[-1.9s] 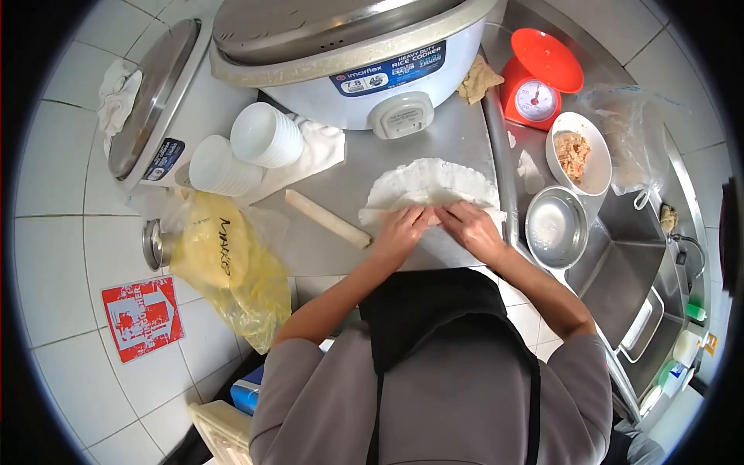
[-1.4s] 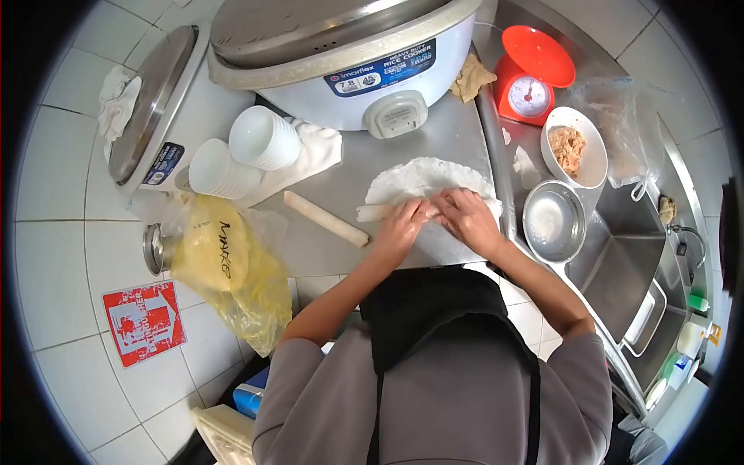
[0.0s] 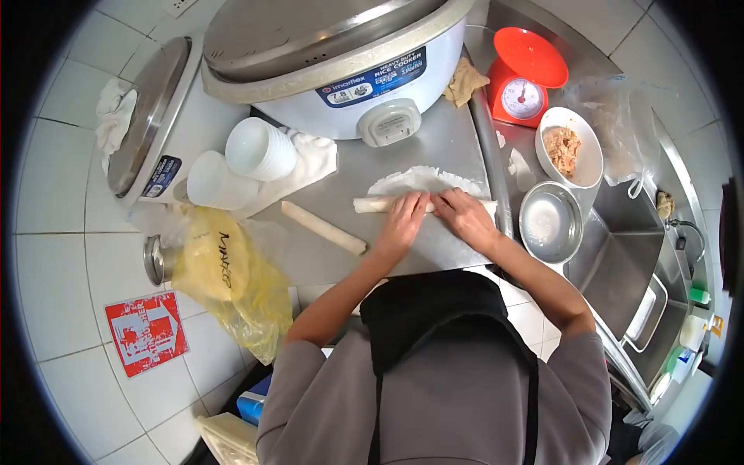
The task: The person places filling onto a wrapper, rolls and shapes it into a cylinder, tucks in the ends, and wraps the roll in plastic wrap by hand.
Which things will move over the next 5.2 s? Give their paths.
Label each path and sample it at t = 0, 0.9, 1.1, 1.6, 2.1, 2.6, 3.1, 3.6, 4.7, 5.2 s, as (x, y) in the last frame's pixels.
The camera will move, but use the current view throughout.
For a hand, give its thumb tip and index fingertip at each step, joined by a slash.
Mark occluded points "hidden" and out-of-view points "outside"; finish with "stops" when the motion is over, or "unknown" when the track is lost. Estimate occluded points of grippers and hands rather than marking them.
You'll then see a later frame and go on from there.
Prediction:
white spring roll wrapper with filling: (425, 201) (425, 212) (426, 210) (422, 211) (423, 213) (419, 214) (416, 214) (419, 213) (428, 207) (429, 194)
left hand: (421, 218)/(427, 195) (416, 225)/(427, 207) (414, 226)/(424, 207) (420, 228)/(427, 211) (418, 226)/(425, 208) (413, 228)/(423, 209) (415, 229)/(424, 210) (417, 229)/(424, 213) (424, 222)/(432, 202) (431, 215)/(436, 184)
right hand: (445, 217)/(434, 199) (543, 219)/(544, 212) (476, 226)/(462, 204) (446, 213)/(427, 196) (558, 244)/(563, 235) (439, 196)/(425, 187) (388, 200)/(370, 196) (416, 196)/(394, 185) (446, 223)/(437, 202) (447, 211)/(443, 190)

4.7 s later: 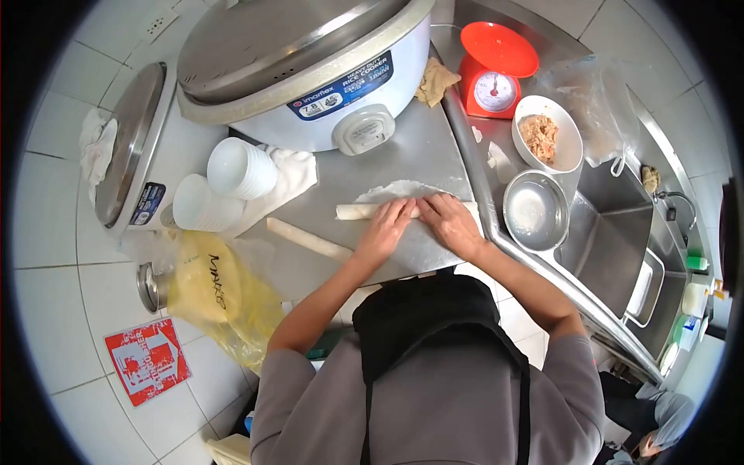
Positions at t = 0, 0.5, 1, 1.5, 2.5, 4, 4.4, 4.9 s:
white spring roll wrapper with filling: (410, 209) (409, 196) (409, 181) (410, 222) (414, 212) (358, 229) (374, 237) (395, 254)
left hand: (408, 225)/(413, 203) (414, 217)/(416, 185) (407, 195)/(409, 169) (391, 236)/(402, 214) (429, 231)/(425, 198) (397, 261)/(380, 222) (396, 259)/(387, 223) (389, 267)/(403, 244)
right hand: (429, 223)/(418, 203) (429, 211)/(423, 191) (424, 189)/(418, 175) (433, 235)/(425, 214) (520, 235)/(529, 217) (398, 248)/(389, 230) (402, 243)/(405, 240) (413, 256)/(403, 254)

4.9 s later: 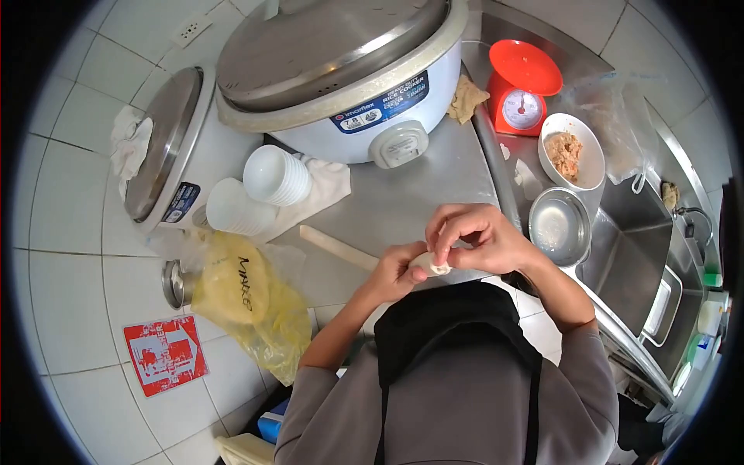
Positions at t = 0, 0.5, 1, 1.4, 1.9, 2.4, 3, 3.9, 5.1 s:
white spring roll wrapper with filling: (428, 264) (429, 260) (436, 250) (430, 239) (428, 232) (422, 241) (418, 224) (471, 242) (468, 246)
left hand: (422, 276)/(435, 256) (435, 273)/(431, 247) (452, 261)/(444, 236) (422, 248)/(451, 234) (413, 245)/(446, 229) (385, 251)/(437, 250) (397, 233)/(390, 203) (484, 252)/(469, 230) (458, 251)/(464, 238)
right hand: (445, 266)/(437, 263) (451, 261)/(442, 253) (459, 245)/(456, 237) (449, 235)/(440, 220) (441, 228)/(436, 218) (433, 212)/(415, 214) (452, 236)/(442, 218) (480, 270)/(492, 252) (558, 251)/(565, 249)

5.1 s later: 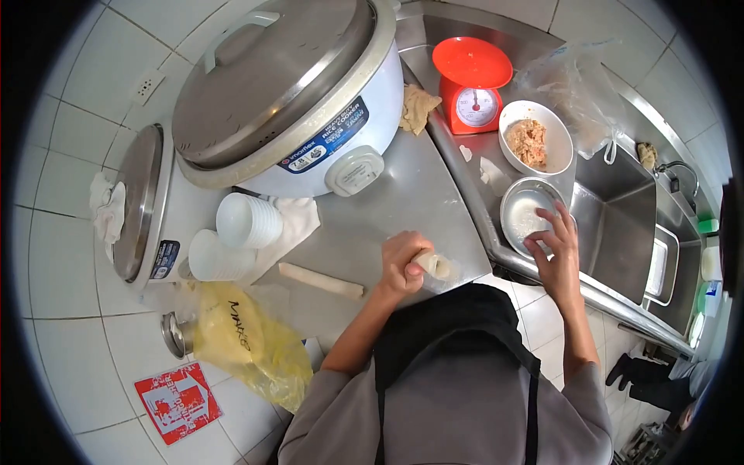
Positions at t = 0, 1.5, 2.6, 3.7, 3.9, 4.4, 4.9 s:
white spring roll wrapper with filling: (430, 263) (397, 264) (405, 268) (399, 264) (402, 271) (404, 263) (404, 270)
left hand: (417, 272)/(427, 254) (417, 289)/(403, 257) (397, 280)/(403, 258) (379, 259)/(408, 260) (382, 261)/(415, 267) (376, 264)/(420, 266) (379, 270)/(412, 274)
right hand: (532, 245)/(539, 242) (420, 273)/(421, 264) (420, 277)/(414, 262) (408, 267)/(404, 257) (407, 270)/(396, 257) (437, 255)/(429, 243) (437, 274)/(435, 270)

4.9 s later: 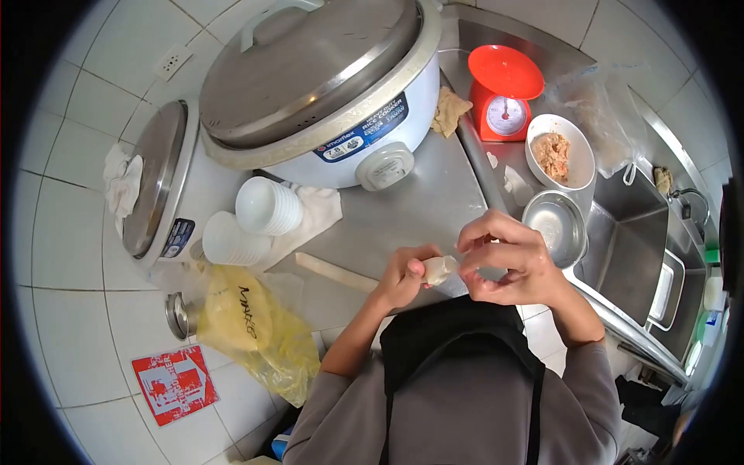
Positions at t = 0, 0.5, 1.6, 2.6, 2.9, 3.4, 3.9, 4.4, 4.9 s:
white spring roll wrapper with filling: (435, 270) (434, 267) (431, 267) (433, 257) (442, 253) (470, 259) (492, 270) (477, 268) (473, 265)
left hand: (413, 267)/(439, 274) (426, 262)/(442, 260) (405, 265)/(451, 264) (443, 277)/(437, 254) (450, 276)/(441, 248) (473, 274)/(468, 252) (476, 285)/(490, 269) (477, 292)/(484, 252) (484, 277)/(483, 248)
right hand: (471, 276)/(471, 272) (462, 285)/(451, 274) (444, 261)/(431, 244) (446, 256)/(448, 244) (467, 240)/(465, 229) (491, 263)/(496, 253) (525, 274)/(528, 266) (497, 280)/(498, 270) (485, 286)/(491, 272)

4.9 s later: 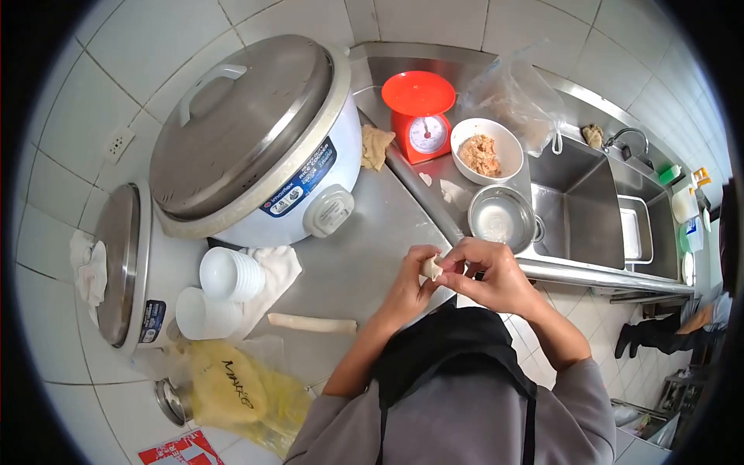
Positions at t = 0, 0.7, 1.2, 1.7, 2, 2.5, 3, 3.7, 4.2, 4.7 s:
white spring roll wrapper with filling: (430, 270) (425, 268) (418, 262) (420, 264) (418, 264) (426, 267) (431, 267) (434, 269) (435, 265) (454, 263)
left hand: (446, 279)/(436, 254) (423, 279)/(425, 254) (423, 269)/(421, 250) (431, 272)/(425, 250) (428, 273)/(423, 251) (435, 277)/(428, 254) (436, 275)/(434, 255) (440, 285)/(432, 252) (450, 286)/(441, 264) (456, 285)/(457, 257)
right hand: (446, 282)/(447, 268) (433, 273)/(439, 262) (445, 260)/(447, 247) (438, 255)/(430, 248) (443, 260)/(431, 251) (447, 267)/(438, 251) (462, 275)/(458, 264) (455, 281)/(449, 269) (468, 273)/(465, 262) (476, 278)/(480, 265)

